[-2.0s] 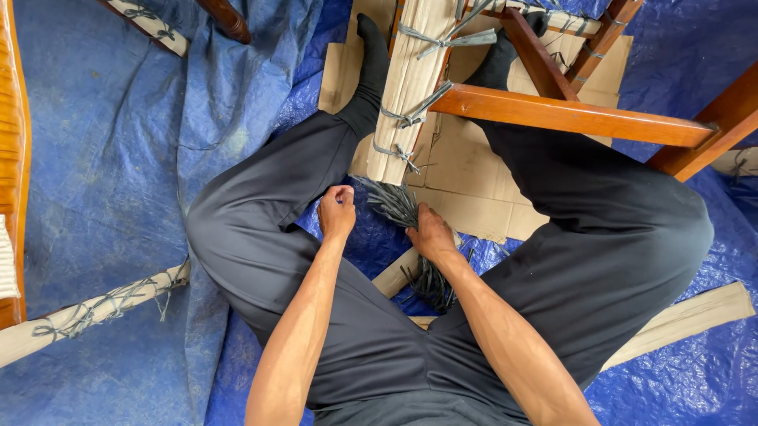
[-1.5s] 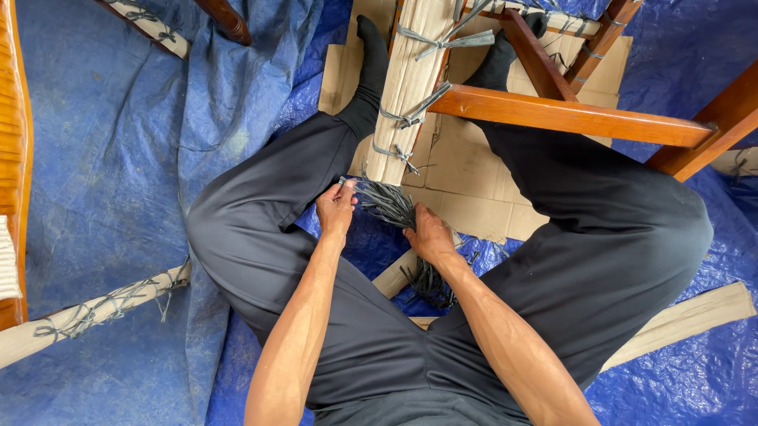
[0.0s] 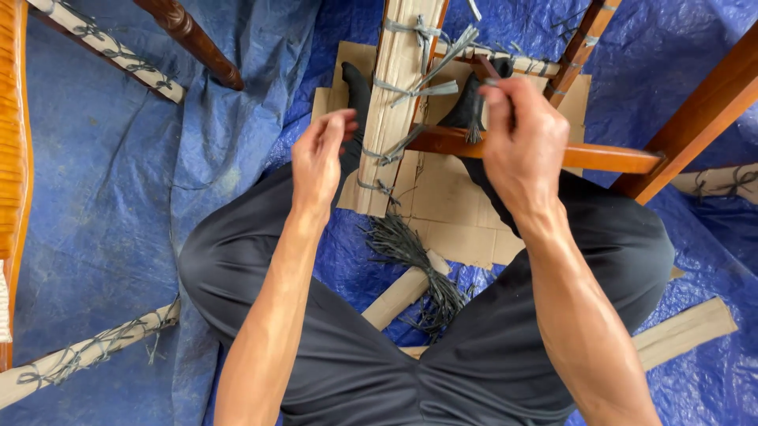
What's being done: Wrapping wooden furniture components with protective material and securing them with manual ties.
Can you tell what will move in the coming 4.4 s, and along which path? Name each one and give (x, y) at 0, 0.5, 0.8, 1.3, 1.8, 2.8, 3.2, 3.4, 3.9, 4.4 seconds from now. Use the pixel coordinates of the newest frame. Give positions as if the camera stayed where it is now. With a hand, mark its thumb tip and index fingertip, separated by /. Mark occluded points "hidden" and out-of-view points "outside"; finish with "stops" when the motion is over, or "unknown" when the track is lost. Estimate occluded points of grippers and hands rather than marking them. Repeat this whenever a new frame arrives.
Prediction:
grey plastic tie strand: (477, 112) (371, 78) (365, 97) (385, 128) (394, 126) (406, 132) (391, 129) stops
left hand: (337, 116)/(349, 111) (371, 61)/(398, 73) (331, 80)/(357, 87) (365, 112)/(357, 97) (393, 141)/(390, 129) (424, 129)/(414, 101) (399, 129)/(392, 101) (398, 129)/(388, 105) (393, 128)/(386, 104) (386, 127)/(385, 109)
right hand: (497, 87)/(494, 91) (440, 102)/(439, 97) (462, 112)/(455, 108) (442, 132)/(427, 116) (403, 116)/(408, 108) (406, 126)/(402, 121) (406, 119)/(397, 113) stops

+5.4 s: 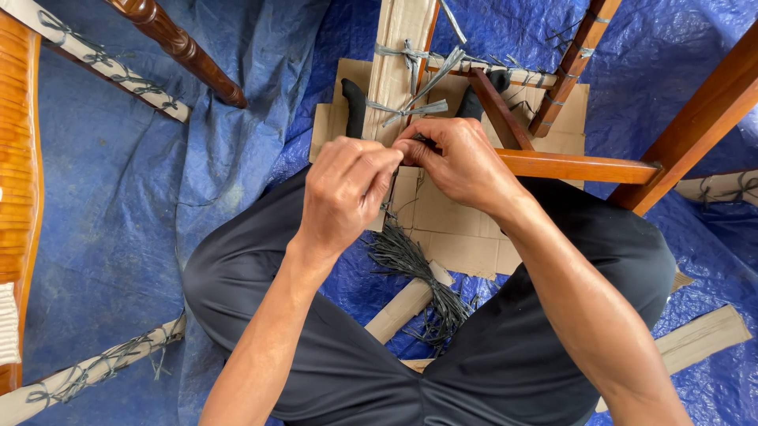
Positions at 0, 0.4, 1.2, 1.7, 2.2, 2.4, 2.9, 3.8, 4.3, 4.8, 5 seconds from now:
bundle of grey plastic ties: (429, 278) (429, 278) (429, 278) (429, 278) (429, 278) (429, 278) (418, 285) (442, 232) (427, 240) (483, 274) (483, 274)
left hand: (390, 162)/(395, 153) (376, 151)/(377, 151) (397, 145)/(392, 149) (376, 138)/(371, 144) (370, 164)/(359, 150) (333, 220)/(333, 218) (371, 239)/(367, 239) (412, 307)/(397, 277) (411, 316)/(412, 294) (407, 300)/(402, 275) (404, 299)/(398, 276)
right hand: (400, 144)/(400, 144) (403, 165)/(403, 152) (400, 160)/(410, 154) (411, 145)/(422, 152) (442, 173)/(458, 164) (417, 243)/(438, 229) (406, 281)/(412, 265) (425, 232)/(424, 218) (413, 241)/(413, 229) (523, 323)/(519, 312) (622, 384)/(620, 379)

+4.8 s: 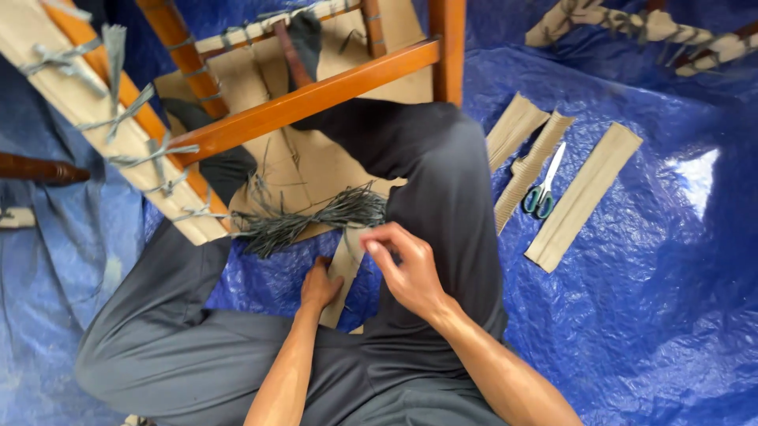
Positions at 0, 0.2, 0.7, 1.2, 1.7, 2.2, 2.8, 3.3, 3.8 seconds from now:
long cardboard strip: (584, 196) (584, 196) (584, 196) (584, 196) (580, 198) (672, 95) (496, 2) outside outside
left hand: (342, 279)/(328, 260) (338, 280)/(323, 263) (329, 276)/(312, 266) (326, 275)/(311, 265) (331, 271)/(315, 260) (403, 290)/(391, 258) outside outside outside
right hand: (368, 249)/(361, 242) (465, 253)/(460, 250) (555, 228)/(584, 235) (534, 236)/(570, 250) (533, 228)/(551, 238) (654, 144)/(676, 142) (582, 76)/(589, 57) (480, 19)/(481, 21) outside

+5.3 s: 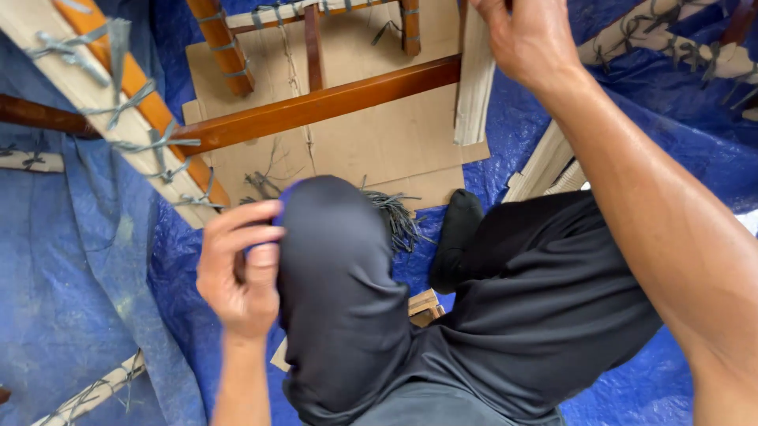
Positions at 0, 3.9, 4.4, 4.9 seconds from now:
bundle of grey plastic ties: (388, 215) (460, 171) (456, 189) (456, 189)
grey plastic tie strand: hidden hidden (446, 144) (559, 77)

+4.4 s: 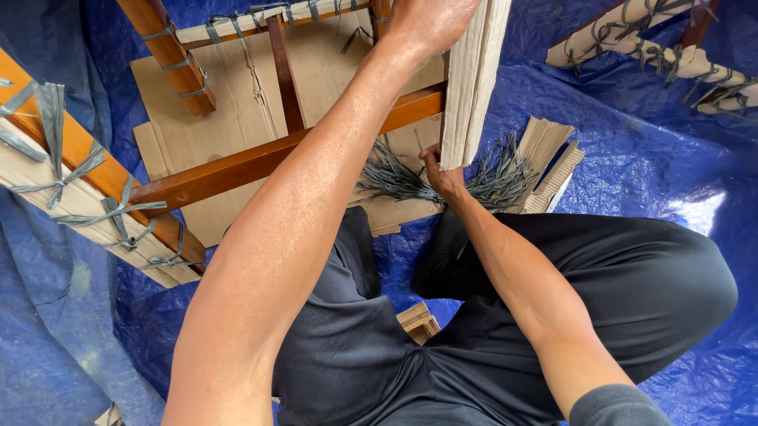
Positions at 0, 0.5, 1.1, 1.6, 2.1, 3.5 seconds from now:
long cardboard strip: hidden (471, 59) (470, 25) (472, 5) outside (483, 8)
grey plastic tie strand: (422, 154) (529, 87) (539, 25) outside outside outside
right hand: (423, 154)/(423, 157) (562, 48)/(551, 51) outside unknown

